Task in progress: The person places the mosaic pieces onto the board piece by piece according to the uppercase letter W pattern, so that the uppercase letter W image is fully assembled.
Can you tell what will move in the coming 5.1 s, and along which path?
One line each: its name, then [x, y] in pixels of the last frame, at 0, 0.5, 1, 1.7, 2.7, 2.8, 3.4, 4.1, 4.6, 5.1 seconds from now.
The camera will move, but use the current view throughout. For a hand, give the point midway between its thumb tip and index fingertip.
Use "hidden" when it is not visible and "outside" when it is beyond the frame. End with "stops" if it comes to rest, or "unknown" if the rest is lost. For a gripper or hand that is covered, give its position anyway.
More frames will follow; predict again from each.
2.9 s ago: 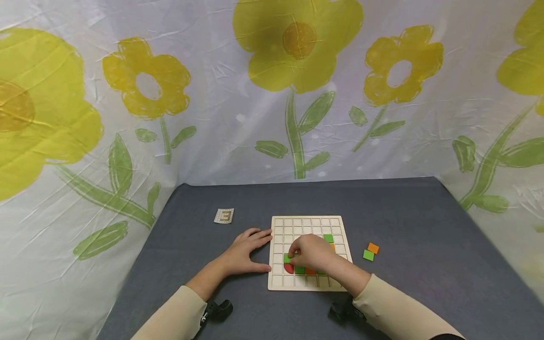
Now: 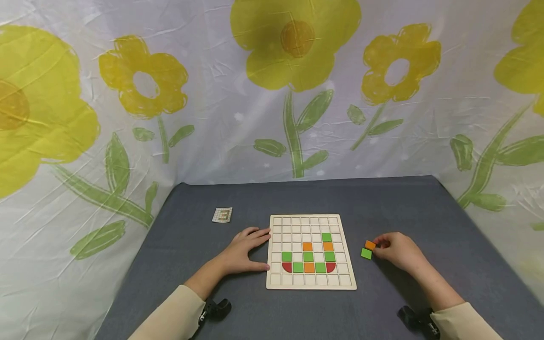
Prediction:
orange square mosaic tile: [370, 246] [352, 236] [321, 234] [287, 240] [287, 248] stops
right hand: [364, 246] [347, 237] [317, 235] [284, 239] [284, 248] [283, 248] [281, 247] [282, 245] [296, 241] [323, 243]

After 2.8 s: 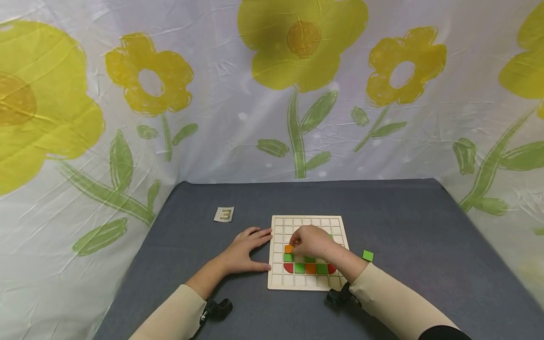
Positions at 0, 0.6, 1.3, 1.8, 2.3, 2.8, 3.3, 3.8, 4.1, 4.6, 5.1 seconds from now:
green square mosaic tile: [367, 256] [367, 256] [367, 256] [367, 256] [367, 256] [367, 256] [367, 253] [361, 248] [345, 242] [316, 236] [292, 238]
right hand: [285, 249] [283, 247] [283, 246] [298, 242] [325, 244] [351, 251] [359, 254] [352, 249] [338, 243] [311, 238] [286, 238]

